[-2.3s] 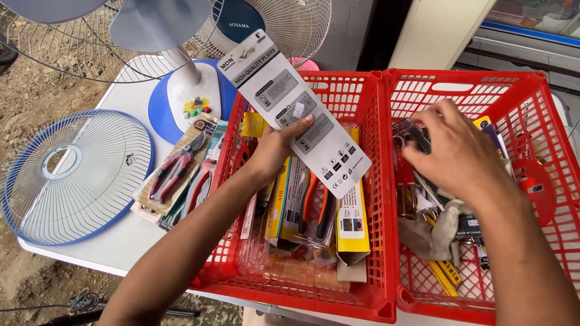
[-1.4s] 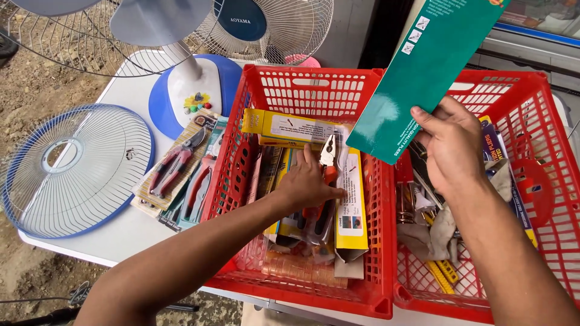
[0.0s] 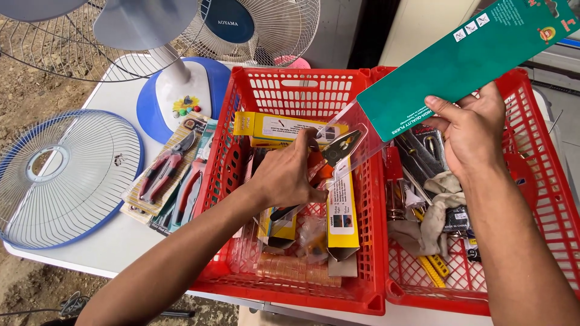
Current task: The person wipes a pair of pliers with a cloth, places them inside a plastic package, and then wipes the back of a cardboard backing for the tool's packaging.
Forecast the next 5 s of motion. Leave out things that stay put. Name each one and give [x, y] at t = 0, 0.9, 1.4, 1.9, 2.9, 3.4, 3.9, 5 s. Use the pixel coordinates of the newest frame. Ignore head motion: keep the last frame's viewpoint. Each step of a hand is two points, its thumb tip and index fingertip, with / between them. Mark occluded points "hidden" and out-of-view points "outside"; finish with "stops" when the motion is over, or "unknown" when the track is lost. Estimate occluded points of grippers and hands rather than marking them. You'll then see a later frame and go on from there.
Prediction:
green and white cardboard backing card: [467, 60] [457, 70] [453, 70] [465, 90] [471, 71] [478, 65] [468, 72] [415, 91]
orange-handled pliers in clear plastic blister: [319, 174] [317, 184] [317, 184] [315, 186] [317, 181] [314, 177] [316, 177] [314, 188]
left hand: [326, 198]/[314, 142] [329, 159]/[318, 158] [321, 148]/[319, 155] [323, 152]/[318, 158] [325, 148]/[317, 156] [322, 146]/[318, 152] [320, 144]/[318, 150] [337, 168]/[322, 153]
right hand: [428, 100]/[455, 76] [422, 108]/[450, 81] [425, 106]/[448, 88] [516, 60]/[434, 81] [444, 99]/[448, 70] [449, 95]/[454, 69] [436, 101]/[440, 75] [391, 119]/[387, 107]

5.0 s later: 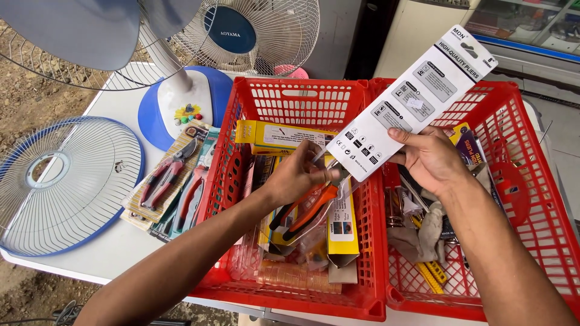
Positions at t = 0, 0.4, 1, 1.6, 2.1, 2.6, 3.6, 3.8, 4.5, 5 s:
green and white cardboard backing card: [412, 102] [429, 90] [401, 117] [366, 153] [331, 183] [331, 173] [317, 139] [320, 131] [317, 125] [315, 128]
orange-handled pliers in clear plastic blister: [315, 196] [326, 193] [320, 195] [303, 220] hidden hidden hidden hidden hidden hidden
left hand: [337, 176]/[322, 161] [331, 189]/[342, 155] [335, 184]/[342, 159] [332, 161]/[335, 158] [334, 156]/[341, 161] [339, 153]/[332, 135] [320, 132]/[303, 113] [326, 136]/[306, 107] [327, 154]/[296, 100] [320, 131]/[298, 90]
right hand: [389, 129]/[386, 117] [405, 131]/[405, 113] [427, 110]/[429, 98] [413, 121]/[417, 98] [380, 137]/[383, 121] [365, 138]/[392, 114] [331, 222]/[332, 150] [331, 222]/[337, 136] [326, 185]/[340, 143] [323, 180]/[330, 147]

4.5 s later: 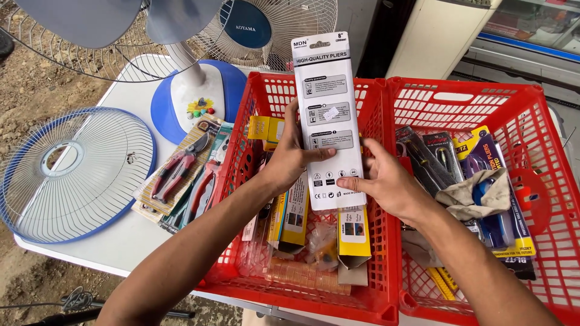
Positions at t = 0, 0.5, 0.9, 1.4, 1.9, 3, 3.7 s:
green and white cardboard backing card: [329, 122] [327, 126] [322, 125] [320, 113] [318, 106] [316, 95] [312, 104]
left hand: [338, 152]/[308, 96] [332, 129]/[310, 86] [322, 116]/[304, 87] [335, 143]/[294, 86] [336, 152]/[293, 85] [339, 148]/[315, 99] [334, 142]/[311, 110]
right hand: [336, 184]/[351, 142] [333, 179]/[341, 145] [318, 190]/[344, 144] [337, 208]/[339, 151] [337, 191]/[338, 152] [339, 196]/[347, 153] [336, 187]/[337, 162]

